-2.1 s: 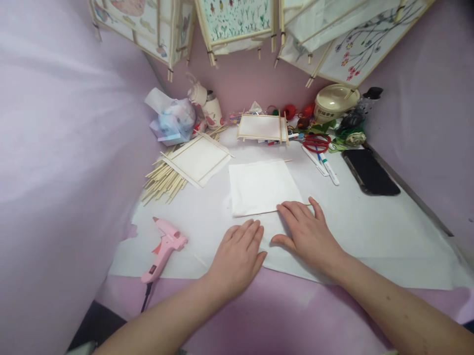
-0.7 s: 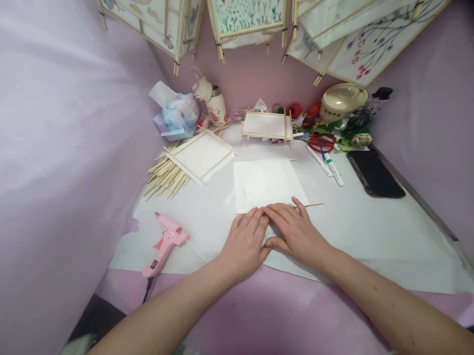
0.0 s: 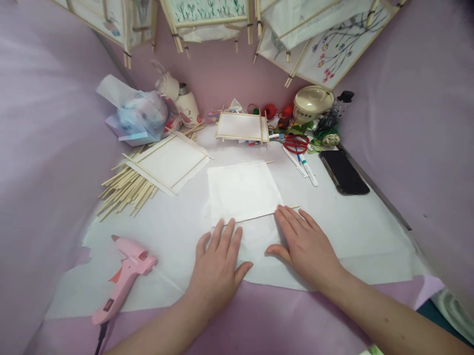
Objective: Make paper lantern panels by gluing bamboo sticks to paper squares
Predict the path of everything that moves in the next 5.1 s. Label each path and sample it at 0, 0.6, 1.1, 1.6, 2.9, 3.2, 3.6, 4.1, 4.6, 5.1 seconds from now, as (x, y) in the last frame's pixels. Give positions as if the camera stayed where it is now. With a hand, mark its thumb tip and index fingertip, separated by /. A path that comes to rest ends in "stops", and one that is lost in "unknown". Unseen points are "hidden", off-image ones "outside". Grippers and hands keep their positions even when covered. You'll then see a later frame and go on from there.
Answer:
white paper panel with bamboo frame: (243, 190) (244, 192) (243, 195) (243, 200) (237, 225) (235, 225) (236, 225) (242, 227) (245, 223) (247, 231)
left hand: (250, 257)/(241, 230) (249, 259)/(243, 230) (245, 261)/(234, 230) (234, 252)/(230, 230) (222, 258)/(226, 243) (211, 246)/(204, 226) (223, 257)/(208, 233) (220, 253)/(208, 232) (222, 251)/(212, 229) (209, 248)/(201, 229)
right hand: (265, 248)/(272, 212) (268, 242)/(274, 212) (271, 234)/(274, 214) (284, 216)/(283, 199) (275, 200)/(280, 185) (275, 208)/(281, 192) (268, 222)/(274, 201) (277, 196)/(275, 187) (245, 190)/(248, 185) (256, 188)/(253, 188)

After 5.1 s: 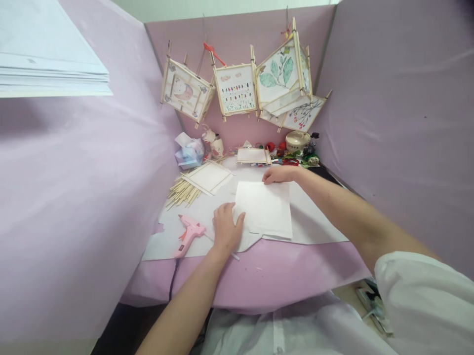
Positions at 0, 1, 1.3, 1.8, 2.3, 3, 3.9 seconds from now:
white paper panel with bamboo frame: (263, 208) (265, 196) stops
left hand: (241, 214)/(235, 205) (251, 211)/(258, 210) (241, 212)/(247, 206) (244, 211)/(245, 216) (243, 210)/(246, 216) unknown
right hand: (266, 183)/(264, 184) (274, 203)/(268, 202) (251, 205)/(252, 190) (254, 210)/(255, 190) (278, 208)/(273, 188) (280, 206)/(269, 185) (297, 208)/(286, 207)

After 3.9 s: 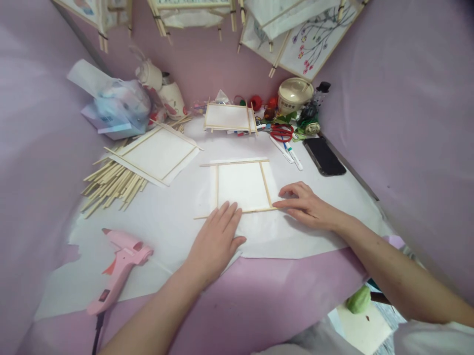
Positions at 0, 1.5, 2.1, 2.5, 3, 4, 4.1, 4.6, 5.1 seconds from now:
white paper panel with bamboo frame: (241, 185) (239, 190) (238, 187) (239, 188) (237, 187) (258, 184) (244, 175) (239, 198) (240, 201)
left hand: (242, 235)/(243, 211) (214, 218)/(206, 197) (215, 223)/(203, 202) (219, 227)/(204, 203) (219, 227)/(202, 203) (158, 214)/(159, 200) (159, 213)/(158, 199) (168, 229)/(172, 213) (123, 280)/(109, 259)
right hand: (288, 210)/(273, 208) (258, 203)/(256, 176) (247, 206)/(248, 173) (230, 209)/(232, 176) (226, 204)/(226, 174) (268, 121)/(260, 128) (250, 121)/(245, 124) (286, 180)/(279, 175) (285, 217)/(283, 208)

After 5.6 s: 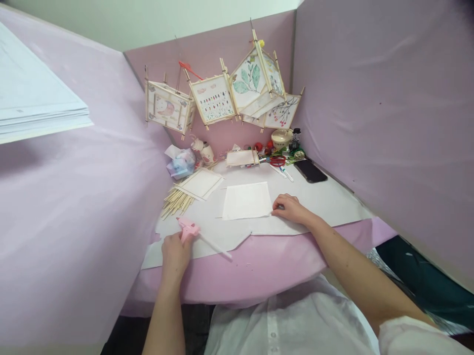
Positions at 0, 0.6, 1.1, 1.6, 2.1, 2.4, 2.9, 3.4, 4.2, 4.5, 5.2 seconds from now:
pink hot glue gun: (187, 230) (234, 211) (244, 215) (244, 214) (246, 214) (242, 215) (238, 215) (232, 216) (222, 217) (216, 219) (209, 220)
left hand: (189, 233)/(186, 233) (239, 212)/(243, 218) (252, 216)/(252, 229) (253, 215)/(253, 230) (253, 215)/(252, 230) (251, 215)/(250, 231) (248, 216)/(245, 232) (242, 216)/(237, 232) (230, 218)/(227, 233) (224, 219)/(223, 234) unknown
right hand: (272, 212)/(274, 212) (279, 206)/(266, 207) stops

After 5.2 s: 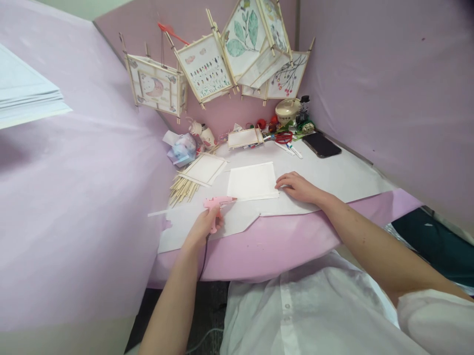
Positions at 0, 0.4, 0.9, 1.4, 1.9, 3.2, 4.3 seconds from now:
pink hot glue gun: (214, 205) (210, 207) (203, 207) (204, 208) (204, 208) hidden (188, 218)

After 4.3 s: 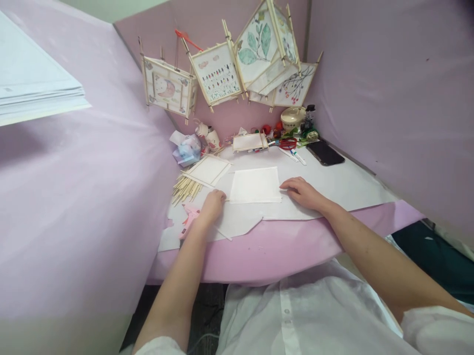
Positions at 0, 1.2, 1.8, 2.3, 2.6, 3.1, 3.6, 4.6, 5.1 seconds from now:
left hand: (222, 199)/(227, 199) (236, 210)/(242, 211) (238, 210)/(243, 212) (239, 211)/(244, 214) (241, 210)/(246, 209) (271, 225)/(264, 208) (270, 225)/(261, 206) (294, 216)/(282, 194) (296, 216)/(281, 195)
right hand: (290, 190)/(280, 189) (267, 216)/(263, 200) (266, 216)/(263, 200) (261, 213)/(261, 201) (260, 212)/(261, 200) (262, 212)/(261, 199) (261, 212)/(261, 199) (291, 198)/(283, 189) (290, 195)/(283, 187)

